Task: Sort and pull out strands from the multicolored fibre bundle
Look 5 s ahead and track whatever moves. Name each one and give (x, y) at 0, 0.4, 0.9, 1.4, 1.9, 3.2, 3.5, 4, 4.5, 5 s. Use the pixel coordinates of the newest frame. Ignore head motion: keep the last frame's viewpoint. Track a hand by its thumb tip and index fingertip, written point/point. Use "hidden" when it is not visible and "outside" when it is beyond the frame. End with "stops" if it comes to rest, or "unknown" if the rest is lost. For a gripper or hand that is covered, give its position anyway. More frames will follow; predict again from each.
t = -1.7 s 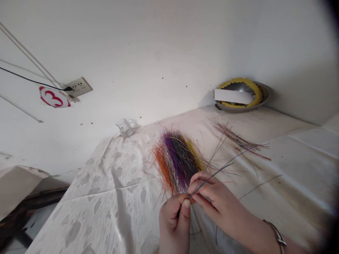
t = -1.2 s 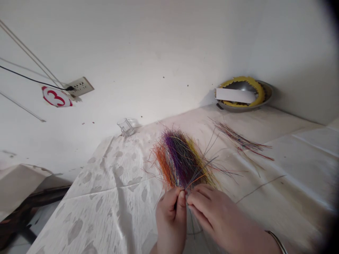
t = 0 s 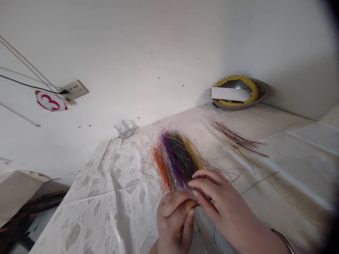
small fibre bunch with orange tie: (197, 205) (181, 182) (193, 197) (190, 196) (185, 188) (186, 194) (182, 187) (189, 191) (162, 160) (166, 144)
left hand: (190, 211)/(200, 204) (170, 190)/(178, 196) (178, 201)/(187, 211) (179, 202)/(190, 211) (179, 195)/(185, 200) (179, 198)/(187, 207) (176, 194)/(184, 198) (182, 195)/(188, 201) (150, 166)/(162, 176) (156, 149)/(169, 156)
right hand: (197, 189)/(187, 186) (233, 190)/(226, 179) (194, 194)/(180, 181) (189, 195)/(182, 199) (191, 202)/(185, 211) (191, 192)/(182, 197) (189, 195)/(184, 206) (201, 192)/(193, 183) (169, 170)/(163, 163) (160, 143)/(161, 151)

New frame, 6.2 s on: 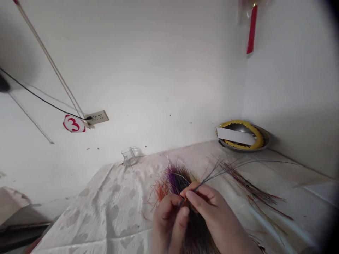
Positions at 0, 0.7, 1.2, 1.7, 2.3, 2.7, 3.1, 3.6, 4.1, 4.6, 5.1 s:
small fibre bunch with orange tie: (187, 198) (154, 195) (178, 206) (184, 204) (181, 198) (179, 195) (181, 200) (183, 202) (184, 200) (184, 202) (182, 202)
left hand: (186, 208)/(187, 209) (152, 192)/(157, 196) (174, 204)/(179, 215) (184, 206)/(185, 206) (176, 204)/(175, 210) (176, 201)/(176, 207) (178, 203)/(182, 201) (180, 208)/(185, 203) (179, 205)/(184, 202) (181, 204)/(185, 207) (176, 202)/(178, 209)
right hand: (185, 192)/(182, 197) (159, 238)/(164, 237) (184, 207)/(179, 199) (189, 197)/(189, 208) (184, 209)/(181, 217) (178, 219)/(181, 220) (187, 209)/(183, 215) (187, 215)/(183, 218) (191, 206)/(188, 220) (189, 203)/(186, 218) (182, 203)/(189, 216)

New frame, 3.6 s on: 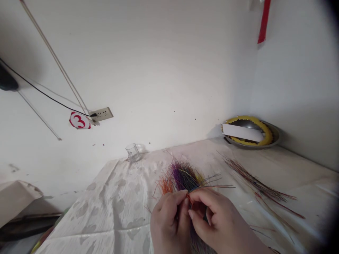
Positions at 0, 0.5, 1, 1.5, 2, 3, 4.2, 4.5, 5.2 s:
left hand: (186, 203)/(192, 197) (186, 200)/(191, 197) (187, 198)/(191, 201) (183, 197)/(184, 203) (189, 205)/(191, 213) (190, 196)/(192, 202) (193, 202)/(194, 205) (189, 199)/(188, 204) (186, 197)/(189, 198)
right hand: (193, 209)/(189, 212) (198, 201)/(194, 214) (196, 197)/(193, 212) (189, 197)/(196, 210) (192, 199)/(193, 206) (193, 195)/(187, 190) (193, 195)/(194, 200) (193, 196)/(188, 197) (196, 201)/(192, 195)

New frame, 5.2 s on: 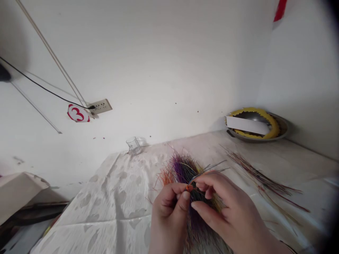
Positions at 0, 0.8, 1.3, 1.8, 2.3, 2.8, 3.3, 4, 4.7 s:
small fibre bunch with orange tie: (190, 187) (195, 190) (193, 188) (194, 188) (192, 189) (196, 195) (200, 193) (202, 192) (196, 191)
left hand: (188, 191)/(192, 192) (193, 200)/(199, 196) (191, 193)/(195, 195) (191, 194)/(194, 195) (191, 193)/(194, 195) (194, 199)/(197, 201) (196, 202)/(206, 199) (195, 203)/(202, 195) (221, 224)/(205, 210)
right hand: (200, 196)/(196, 190) (204, 193)/(193, 199) (199, 196)/(192, 195) (201, 193)/(193, 197) (206, 193)/(193, 194) (200, 197)/(195, 195) (198, 194)/(204, 201) (193, 200)/(187, 192) (201, 201)/(187, 197)

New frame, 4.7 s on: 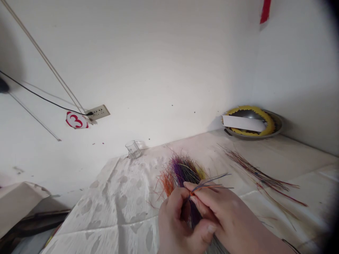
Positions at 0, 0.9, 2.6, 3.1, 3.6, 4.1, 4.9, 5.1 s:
small fibre bunch with orange tie: (192, 192) (194, 201) (164, 177) (168, 181) (198, 168) (247, 167) hidden hidden
left hand: (216, 222)/(201, 210) (185, 202)/(191, 228) unknown
right hand: (198, 201)/(185, 199) (197, 200)/(195, 210) (176, 204)/(171, 204) (180, 201)/(179, 217) (202, 173)/(197, 179) (240, 162)/(243, 165) (209, 187)/(209, 192) (203, 188)/(207, 195)

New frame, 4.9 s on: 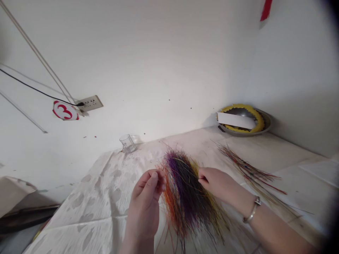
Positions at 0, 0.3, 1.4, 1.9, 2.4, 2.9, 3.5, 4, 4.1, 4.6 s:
few thin dark fibre strands: hidden (191, 176) (128, 172) (151, 168) (145, 165) (164, 170) (173, 178) (198, 187) (201, 184) (211, 184)
left hand: (157, 174)/(161, 179) (182, 183)/(184, 180) (129, 169)/(134, 170) (162, 172)/(168, 177) (153, 169)/(158, 173) (173, 174)/(178, 175) (175, 174)/(180, 179) (202, 191)/(207, 205) (203, 193)/(208, 206) (211, 197)/(214, 209)
right hand: (202, 180)/(202, 184) (198, 179)/(202, 186) (199, 188)/(203, 193) (190, 181)/(191, 188) (193, 189)/(194, 191) (194, 179)/(195, 190) (192, 183)/(194, 193) (198, 181)/(189, 187) (201, 178)/(191, 183) (219, 162)/(205, 164)

